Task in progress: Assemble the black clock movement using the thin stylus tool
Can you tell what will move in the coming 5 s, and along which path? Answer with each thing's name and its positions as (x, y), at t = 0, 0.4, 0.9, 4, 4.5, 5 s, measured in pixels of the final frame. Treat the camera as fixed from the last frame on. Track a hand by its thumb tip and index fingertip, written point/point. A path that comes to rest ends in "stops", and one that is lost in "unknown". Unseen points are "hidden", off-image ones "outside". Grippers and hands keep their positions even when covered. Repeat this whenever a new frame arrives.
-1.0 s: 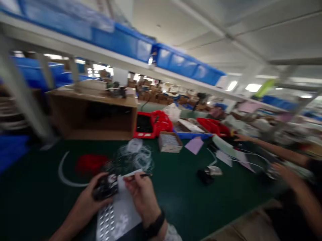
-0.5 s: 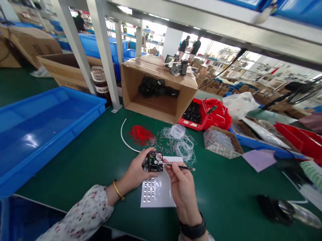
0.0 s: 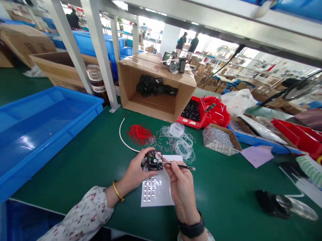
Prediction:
thin black stylus tool: (179, 165) (179, 165) (179, 166) hidden hidden (181, 156)
left hand: (157, 173)/(155, 150) (156, 173)/(153, 150) (156, 172)/(153, 149) (148, 169)/(150, 144) (147, 170)/(153, 146) (148, 169)/(153, 146)

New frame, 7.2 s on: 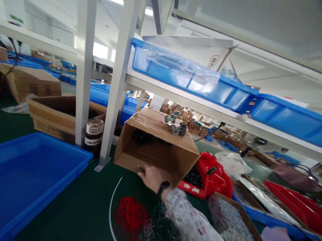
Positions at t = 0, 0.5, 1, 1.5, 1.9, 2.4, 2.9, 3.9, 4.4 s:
right hand: (143, 168)/(146, 166) (134, 146)/(138, 141) outside/(201, 224) outside outside outside outside outside outside

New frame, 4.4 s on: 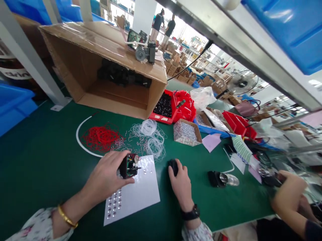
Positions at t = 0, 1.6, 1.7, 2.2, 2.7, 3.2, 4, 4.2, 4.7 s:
black clock movement: (130, 165) (118, 165) (118, 165) (118, 165) (122, 165) (119, 166) (120, 159) stops
thin black stylus tool: hidden (131, 178) (131, 178) (130, 180) (135, 161) (144, 164) (159, 169) (145, 171) (141, 172)
black square movement cover: (173, 167) (118, 163) (116, 162) (115, 165) (118, 165) (110, 165) (129, 168) stops
left hand: (132, 179)/(129, 154) (119, 152)/(122, 156) (118, 153)/(122, 156) (120, 176)/(122, 151) (122, 172)/(121, 152) (121, 172)/(122, 152) (124, 170)/(121, 149) stops
right hand: (171, 168)/(174, 161) (120, 169)/(126, 164) unknown

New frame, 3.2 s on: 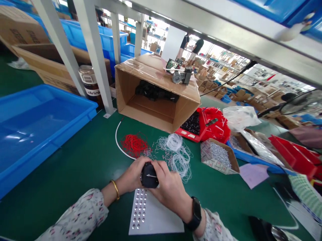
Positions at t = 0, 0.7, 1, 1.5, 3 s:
black clock movement: (148, 176) (149, 170) stops
thin black stylus tool: (172, 181) (190, 192) (175, 190) (171, 190) (173, 185)
black square movement cover: (150, 175) (173, 184) stops
right hand: (149, 183)/(151, 164) (203, 189)/(186, 190) (169, 185)/(167, 182) (163, 184)/(162, 183) (168, 184)/(167, 180)

